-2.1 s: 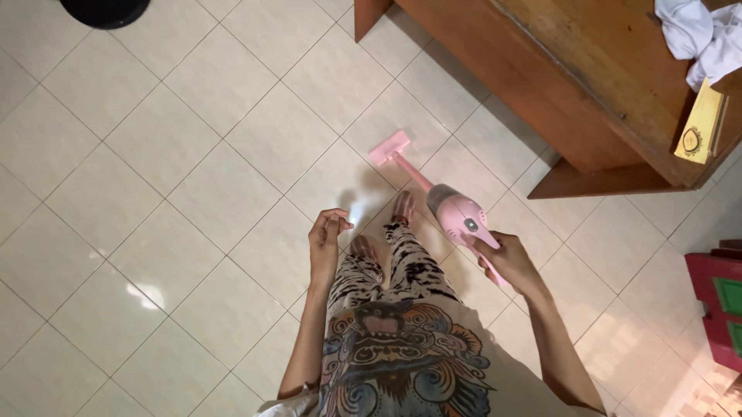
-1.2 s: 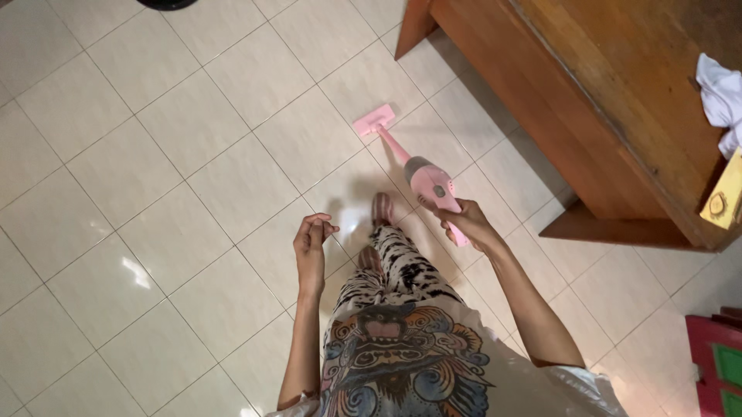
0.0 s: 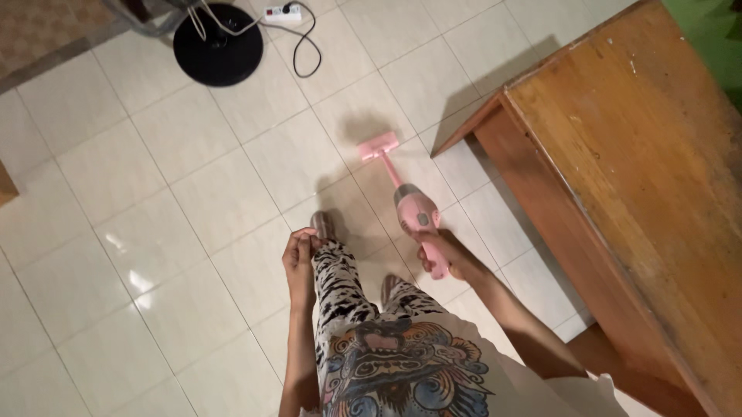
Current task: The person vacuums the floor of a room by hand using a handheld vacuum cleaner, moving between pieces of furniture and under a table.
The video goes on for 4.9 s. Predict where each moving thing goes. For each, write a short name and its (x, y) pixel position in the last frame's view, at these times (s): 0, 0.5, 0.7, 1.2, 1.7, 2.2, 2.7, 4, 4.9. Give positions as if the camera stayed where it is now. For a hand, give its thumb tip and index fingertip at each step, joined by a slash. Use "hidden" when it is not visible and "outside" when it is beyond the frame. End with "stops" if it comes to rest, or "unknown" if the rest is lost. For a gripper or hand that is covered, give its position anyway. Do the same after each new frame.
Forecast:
pink handheld stick vacuum cleaner: (414, 207) (368, 95) (351, 84) (338, 63) outside outside outside outside outside
left hand: (304, 235)/(317, 233) (237, 122)/(252, 128) (224, 102)/(240, 110) (214, 56)/(230, 65) outside outside outside outside outside
right hand: (415, 239)/(417, 241) (362, 114)/(362, 123) (344, 103)/(347, 113) (345, 84)/(339, 95) outside/(338, 8) outside outside outside outside

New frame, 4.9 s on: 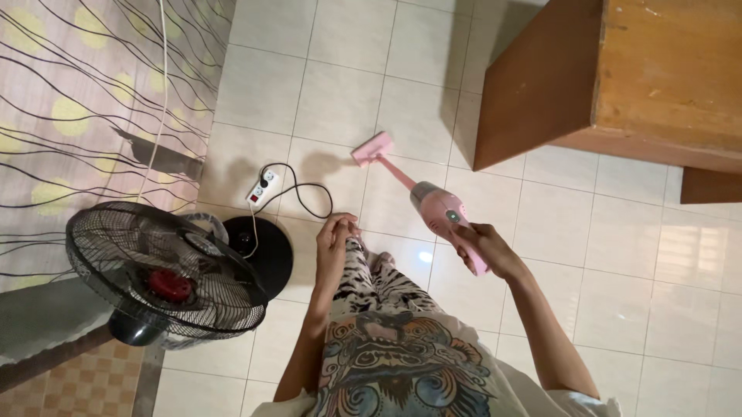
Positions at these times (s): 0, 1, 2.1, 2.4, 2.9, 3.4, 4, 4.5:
pink handheld stick vacuum cleaner: (436, 206) (385, 93) (430, 134) (441, 123) (489, 191) (514, 92) (559, 21) outside
left hand: (345, 220)/(356, 223) (322, 123)/(333, 127) (356, 116)/(367, 124) (357, 117)/(366, 126) (400, 114)/(407, 123) (433, 64)/(439, 74) (451, 9)/(457, 16) outside
right hand: (457, 225)/(457, 244) (388, 115)/(388, 124) (433, 162)/(430, 171) (444, 146)/(444, 158) (499, 224)/(496, 230) (515, 110)/(521, 117) (553, 49)/(572, 28) outside

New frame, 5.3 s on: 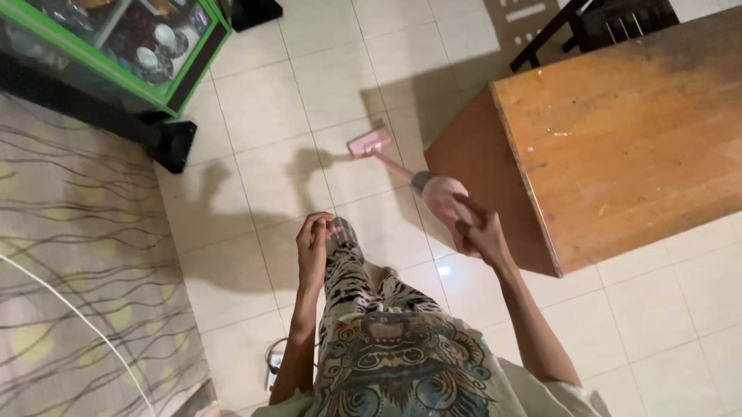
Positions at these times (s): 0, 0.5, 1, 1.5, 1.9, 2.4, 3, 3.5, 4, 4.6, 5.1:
pink handheld stick vacuum cleaner: (438, 193) (410, 216) (350, 179) (319, 225) (295, 186) (344, 249) (341, 279) (235, 212) (195, 174) (177, 78) (188, 39)
left hand: (322, 220)/(334, 219) (328, 270)/(340, 268) (281, 279)/(292, 274) (233, 253)/(244, 248) (227, 272)/(239, 267) (260, 337)/(272, 329) (260, 342)/(270, 334) (164, 300)/(175, 292) (124, 272)/(137, 265) (80, 150)/(96, 147) (92, 90)/(107, 90)
right hand: (461, 222)/(454, 195) (429, 244)/(424, 224) (364, 206)/(355, 179) (342, 261)/(333, 242) (315, 213)/(305, 191) (370, 278)/(351, 255) (378, 310)/(359, 295) (262, 233)/(250, 211) (219, 200)/(209, 179) (197, 105)/(190, 83) (205, 66)/(200, 43)

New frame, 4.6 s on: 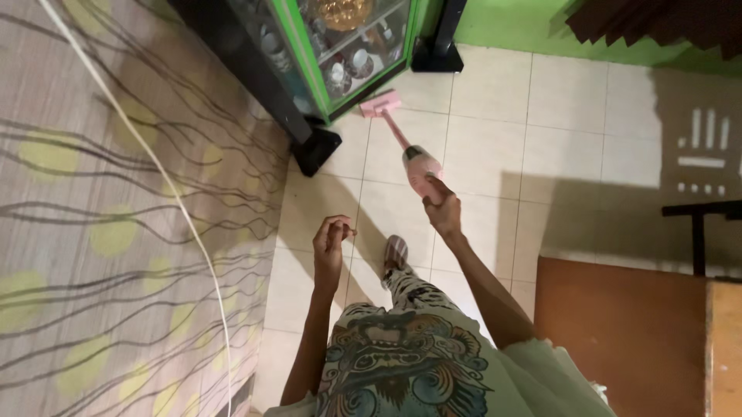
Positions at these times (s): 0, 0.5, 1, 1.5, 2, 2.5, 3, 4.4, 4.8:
pink handheld stick vacuum cleaner: (420, 167) (446, 137) (451, 176) (444, 211) (460, 158) (451, 148) (523, 55) (580, 42) (572, 30)
left hand: (338, 223)/(349, 222) (365, 169)/(375, 171) (353, 145)/(362, 151) (353, 144)/(360, 154) (346, 137)/(353, 147) (369, 107)/(374, 118) (432, 42)/(438, 51) outside outside
right hand: (426, 198)/(428, 175) (449, 167)/(454, 145) (447, 211)/(456, 186) (431, 245)/(449, 231) (441, 183)/(457, 171) (438, 181)/(453, 165) (507, 77)/(523, 63) (570, 57)/(582, 63) (554, 47)/(574, 49)

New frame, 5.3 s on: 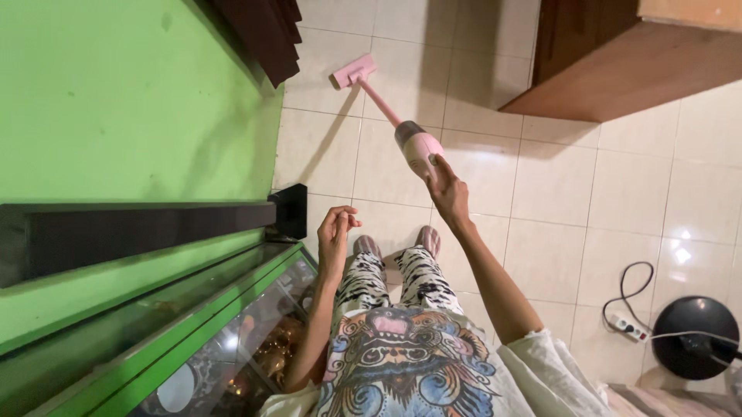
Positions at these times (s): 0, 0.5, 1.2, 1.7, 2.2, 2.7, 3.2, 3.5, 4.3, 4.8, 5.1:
pink handheld stick vacuum cleaner: (419, 147) (494, 239) (471, 154) (514, 199) (510, 115) (528, 45) (515, 20) outside (515, 11) (500, 32) (503, 50)
left hand: (344, 213)/(355, 213) (357, 209)/(368, 210) (376, 203)/(387, 207) (371, 191)/(382, 196) (377, 133)/(386, 137) (423, 44)/(432, 50) (409, 7)/(417, 15) outside outside outside outside
right hand: (430, 175)/(437, 155) (510, 278)/(517, 252) (474, 184)/(480, 159) (523, 229)/(532, 210) (506, 140)/(520, 125) (516, 67)/(546, 56) (505, 34)/(526, 31) outside (498, 15)/(519, 33) (483, 32)/(507, 53) (488, 53)/(512, 70)

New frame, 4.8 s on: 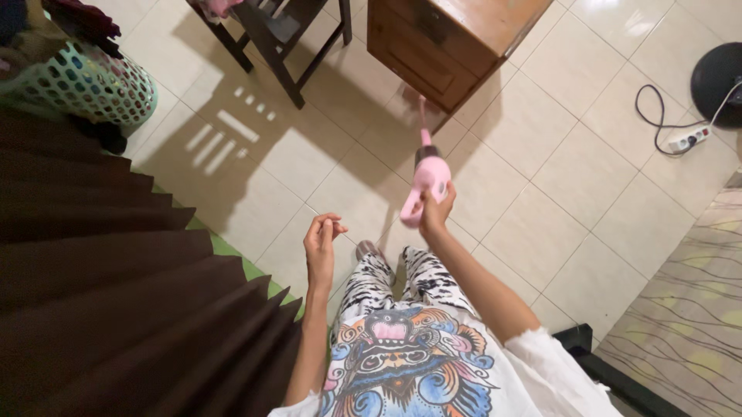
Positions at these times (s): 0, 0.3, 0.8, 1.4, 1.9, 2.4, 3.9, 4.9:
pink handheld stick vacuum cleaner: (431, 173) (445, 174) (475, 253) (424, 251) (445, 298) (321, 250) (208, 136) (259, 145)
left hand: (327, 220)/(339, 219) (335, 241)/(346, 238) (370, 268)/(380, 263) (380, 357)/(388, 349) (376, 345)/(385, 337) (303, 358)/(312, 347) (161, 221)/(174, 214) (170, 239)/(180, 232)
right hand: (424, 189)/(451, 176) (441, 192)/(464, 175) (512, 292)/(492, 248) (448, 272)/(435, 238) (482, 313)/(458, 289) (345, 259)/(329, 238) (229, 143)/(218, 129) (280, 163)/(270, 139)

